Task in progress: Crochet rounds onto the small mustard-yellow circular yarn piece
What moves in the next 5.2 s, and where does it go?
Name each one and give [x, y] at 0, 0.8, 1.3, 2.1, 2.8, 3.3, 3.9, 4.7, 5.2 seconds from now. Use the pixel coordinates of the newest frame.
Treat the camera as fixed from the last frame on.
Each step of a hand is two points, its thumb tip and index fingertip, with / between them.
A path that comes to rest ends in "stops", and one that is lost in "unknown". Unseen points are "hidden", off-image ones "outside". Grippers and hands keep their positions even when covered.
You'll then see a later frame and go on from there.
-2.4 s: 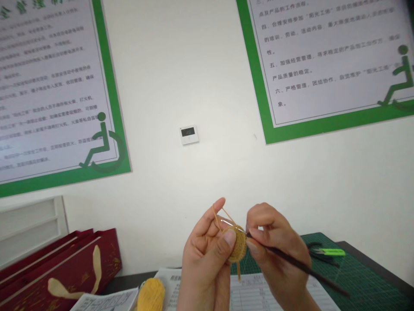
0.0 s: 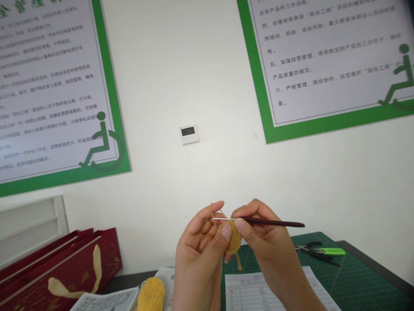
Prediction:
crochet hook with maroon handle: [259, 221] [260, 228] [261, 226] [256, 221] [257, 208] [276, 208] [275, 235] [256, 208] [272, 224]
left hand: [232, 223]/[222, 205] [231, 221]/[218, 205] [232, 221]/[221, 206] [232, 222]/[221, 206] [233, 225]/[223, 207] [233, 224]/[225, 208] [231, 224]/[213, 202] [231, 230]/[217, 202] [234, 227]/[217, 202]
right hand: [235, 219]/[239, 221] [234, 222]/[239, 222] [234, 222]/[240, 223] [237, 219]/[239, 221] [252, 207]/[248, 212] [261, 212]/[256, 216] [244, 227]/[245, 227] [251, 200]/[250, 222] [247, 220]/[248, 224]

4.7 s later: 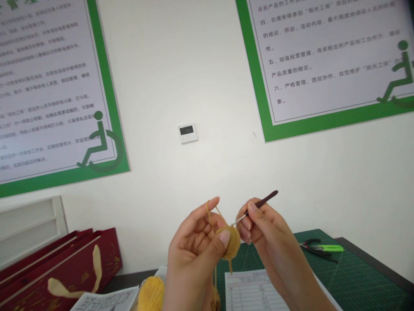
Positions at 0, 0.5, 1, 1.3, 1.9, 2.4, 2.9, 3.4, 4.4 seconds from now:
mustard-yellow crocheted circle: [230, 242] [231, 238] [232, 250] [233, 241] [230, 237] [220, 237] [222, 237] [226, 239] [231, 241]
crochet hook with maroon handle: [255, 207] [270, 224] [272, 214] [250, 213] [241, 213] [233, 209] [234, 209] [240, 212] [245, 215]
left hand: [229, 230]/[215, 202] [232, 227]/[215, 202] [234, 236]/[228, 205] [233, 227]/[217, 199] [225, 224]/[216, 207] [217, 220]/[200, 205] [217, 220]/[201, 205] [222, 220]/[209, 205] [225, 223]/[215, 207]
right hand: [250, 200]/[249, 221] [245, 220]/[246, 224] [271, 210]/[263, 219] [246, 203]/[245, 223] [228, 217]/[228, 217] [224, 231]/[222, 233] [223, 226]/[224, 232] [225, 224]/[224, 224] [226, 224]/[232, 232]

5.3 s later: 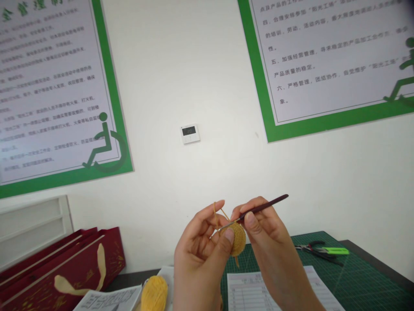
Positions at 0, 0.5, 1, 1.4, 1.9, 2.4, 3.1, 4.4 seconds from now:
mustard-yellow crocheted circle: [236, 239] [237, 244] [236, 240] [234, 238] [237, 245] [238, 249] [240, 243] [237, 243]
crochet hook with maroon handle: [251, 212] [276, 206] [295, 261] [254, 246] [259, 210] [275, 257] [262, 213] [274, 235]
left hand: [233, 226]/[221, 205] [236, 226]/[225, 206] [235, 231]/[222, 208] [235, 225]/[214, 196] [234, 227]/[205, 190] [241, 234]/[228, 197] [239, 225]/[213, 192] [231, 227]/[211, 197]
right hand: [245, 212]/[242, 215] [266, 209]/[262, 211] [252, 238]/[243, 239] [240, 236]/[239, 243] [257, 201]/[256, 222] [247, 236]/[249, 239] [258, 210]/[252, 217] [253, 229]/[257, 237]

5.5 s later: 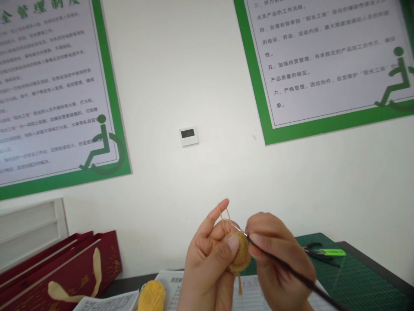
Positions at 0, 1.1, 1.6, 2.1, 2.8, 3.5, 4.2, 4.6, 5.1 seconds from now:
mustard-yellow crocheted circle: [239, 252] [238, 245] [238, 242] [233, 239] [236, 239] [241, 238] [220, 236] [217, 240] [217, 239]
crochet hook with maroon handle: [279, 262] [268, 208] [286, 251] [269, 262] [254, 248] [254, 213] [228, 209] stops
left hand: [241, 236]/[227, 202] [236, 229]/[222, 202] [236, 229]/[215, 203] [236, 228]/[217, 201] [238, 228]/[218, 198] [243, 227]/[226, 203] [216, 219]/[201, 207] [211, 222]/[195, 208] [211, 223]/[195, 210]
right hand: [254, 247]/[253, 249] [261, 211]/[259, 214] [248, 234]/[248, 238] [247, 240]/[242, 242] [245, 240]/[242, 247] [247, 209]/[247, 221] [221, 231]/[226, 236] [221, 236]/[221, 240] [220, 239]/[222, 241]

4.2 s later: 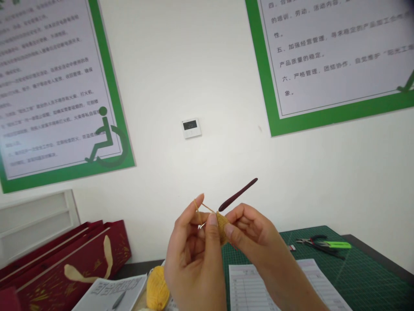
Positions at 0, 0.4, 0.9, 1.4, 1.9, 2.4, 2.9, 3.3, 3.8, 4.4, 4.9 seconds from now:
mustard-yellow crocheted circle: [221, 229] [217, 233] [217, 232] [218, 231] [217, 232] [216, 230] [216, 230] [220, 221] [221, 220] [218, 217] [218, 217]
crochet hook with maroon handle: [229, 201] [228, 202] [227, 202] [226, 203] [227, 202] [222, 202] [225, 200] [225, 193] [222, 193] [218, 194] [218, 195]
left hand: [216, 211]/[200, 199] [210, 215]/[193, 200] [211, 215]/[193, 202] [213, 215]/[195, 201] [212, 215]/[194, 202] [209, 214]/[192, 202] [209, 212]/[193, 199] [215, 213]/[198, 197] [213, 216]/[199, 198] [207, 216]/[196, 201] [212, 214]/[196, 199]
right hand: [222, 224]/[226, 229] [221, 229]/[222, 233] [220, 232]/[222, 233] [221, 227]/[223, 230] [221, 230]/[222, 231] [217, 234]/[221, 233] [216, 242]/[220, 237] [228, 218]/[230, 217] [222, 221]/[230, 220] [223, 221]/[226, 224] [223, 223]/[224, 226]

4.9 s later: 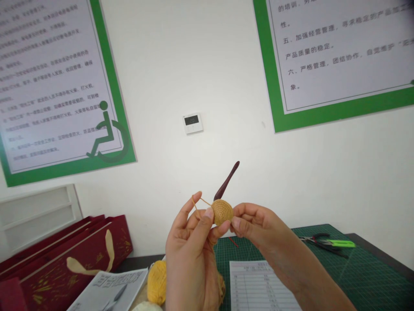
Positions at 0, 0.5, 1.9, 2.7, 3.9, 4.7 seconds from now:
mustard-yellow crocheted circle: [222, 213] [222, 212] [227, 212] [226, 207] [234, 212] [234, 212]
crochet hook with maroon handle: [222, 189] [219, 188] [226, 189] [224, 188] [245, 195] [242, 195]
left hand: [215, 209]/[198, 194] [213, 207]/[194, 194] [220, 209]/[201, 193] [217, 207]/[204, 197] [232, 205]/[239, 230] [231, 208]/[240, 236]
right hand: [227, 219]/[228, 222] [229, 214]/[232, 217] [235, 209]/[235, 217] [230, 212]/[235, 220] [241, 207]/[242, 212] [240, 210]/[247, 214]

